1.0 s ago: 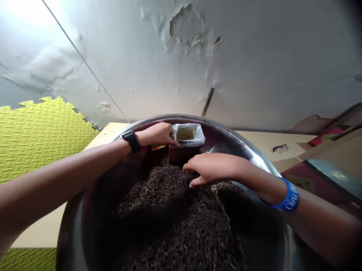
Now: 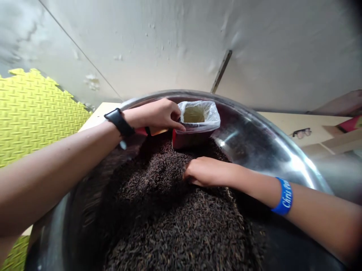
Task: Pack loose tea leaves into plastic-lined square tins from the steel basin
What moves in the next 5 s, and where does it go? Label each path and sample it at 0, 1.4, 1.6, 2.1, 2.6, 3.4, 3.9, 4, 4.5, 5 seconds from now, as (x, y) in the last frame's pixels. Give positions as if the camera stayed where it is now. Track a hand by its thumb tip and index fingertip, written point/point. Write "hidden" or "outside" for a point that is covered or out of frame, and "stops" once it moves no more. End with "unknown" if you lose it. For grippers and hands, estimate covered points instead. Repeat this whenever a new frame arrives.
left hand: (185, 130)/(174, 126) (189, 112)/(196, 85) (189, 114)/(196, 100) (186, 110)/(191, 107) (193, 118)/(195, 119) (199, 122)/(200, 123) (194, 113)/(200, 108) (197, 116)/(201, 111) (201, 120)/(203, 119) (200, 117)/(200, 117)
right hand: (193, 181)/(189, 186) (205, 123)/(199, 123) (194, 165)/(190, 168) (200, 163)/(198, 164) (197, 137)/(194, 138) (205, 120)/(202, 122) (206, 117)/(204, 120) (206, 117)/(204, 121) (204, 118)/(202, 124) (205, 122)/(202, 124)

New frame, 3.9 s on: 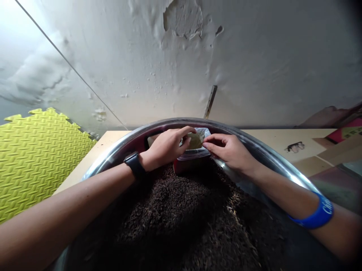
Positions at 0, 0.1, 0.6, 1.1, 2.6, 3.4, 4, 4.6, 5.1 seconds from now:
left hand: (192, 140)/(196, 135) (195, 143)/(198, 138) (198, 146)/(200, 145) (198, 144)/(198, 144) (187, 142)/(193, 142) (199, 147)/(200, 146) (195, 138)/(200, 134) (191, 135)/(198, 129) (198, 144)/(198, 144)
right hand: (202, 144)/(202, 146) (203, 143)/(202, 146) (201, 144)/(200, 149) (202, 148)/(200, 150) (190, 182)/(188, 184) (202, 144)/(200, 146) (204, 142)/(203, 143) (203, 143)/(202, 144) (201, 146)/(200, 147)

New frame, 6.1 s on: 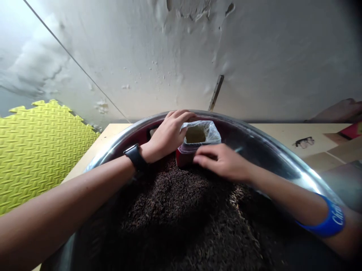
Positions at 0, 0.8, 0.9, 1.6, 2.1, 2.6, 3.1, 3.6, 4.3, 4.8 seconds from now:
red square tin with plastic liner: (197, 141) (197, 141) (197, 141) (198, 143) (202, 159) (201, 156) (201, 153) stops
left hand: (189, 128)/(198, 118) (192, 130)/(197, 132) (192, 130)/(197, 131) (188, 135)/(192, 123) (192, 144)/(198, 138) (190, 142)/(199, 137) (190, 141)/(198, 135) (189, 138)/(195, 132) stops
right hand: (196, 161)/(195, 165) (195, 209)/(185, 207) (194, 195)/(185, 196) (215, 138)/(208, 136) (209, 144)/(201, 141) (206, 148)/(199, 143) (191, 218)/(188, 217) (194, 185)/(188, 180) (194, 198)/(190, 197) (181, 197)/(178, 197)

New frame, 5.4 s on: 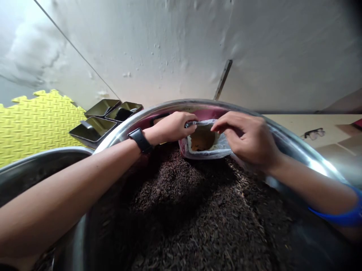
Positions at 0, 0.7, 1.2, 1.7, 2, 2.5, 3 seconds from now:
smaller steel basin of tea leaves: (42, 188) (42, 188) (42, 188) outside outside hidden (168, 125)
left hand: (195, 127)/(201, 122) (183, 96)/(187, 94) (8, 127)/(4, 127) outside outside unknown
right hand: (225, 129)/(213, 133) (198, 164)/(190, 163) unknown

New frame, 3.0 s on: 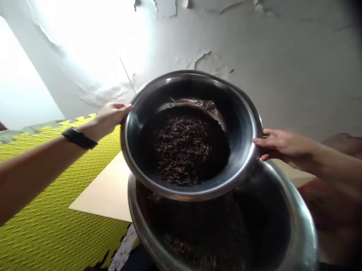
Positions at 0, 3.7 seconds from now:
right hand: (251, 141)/(251, 141) (184, 203)/(179, 190)

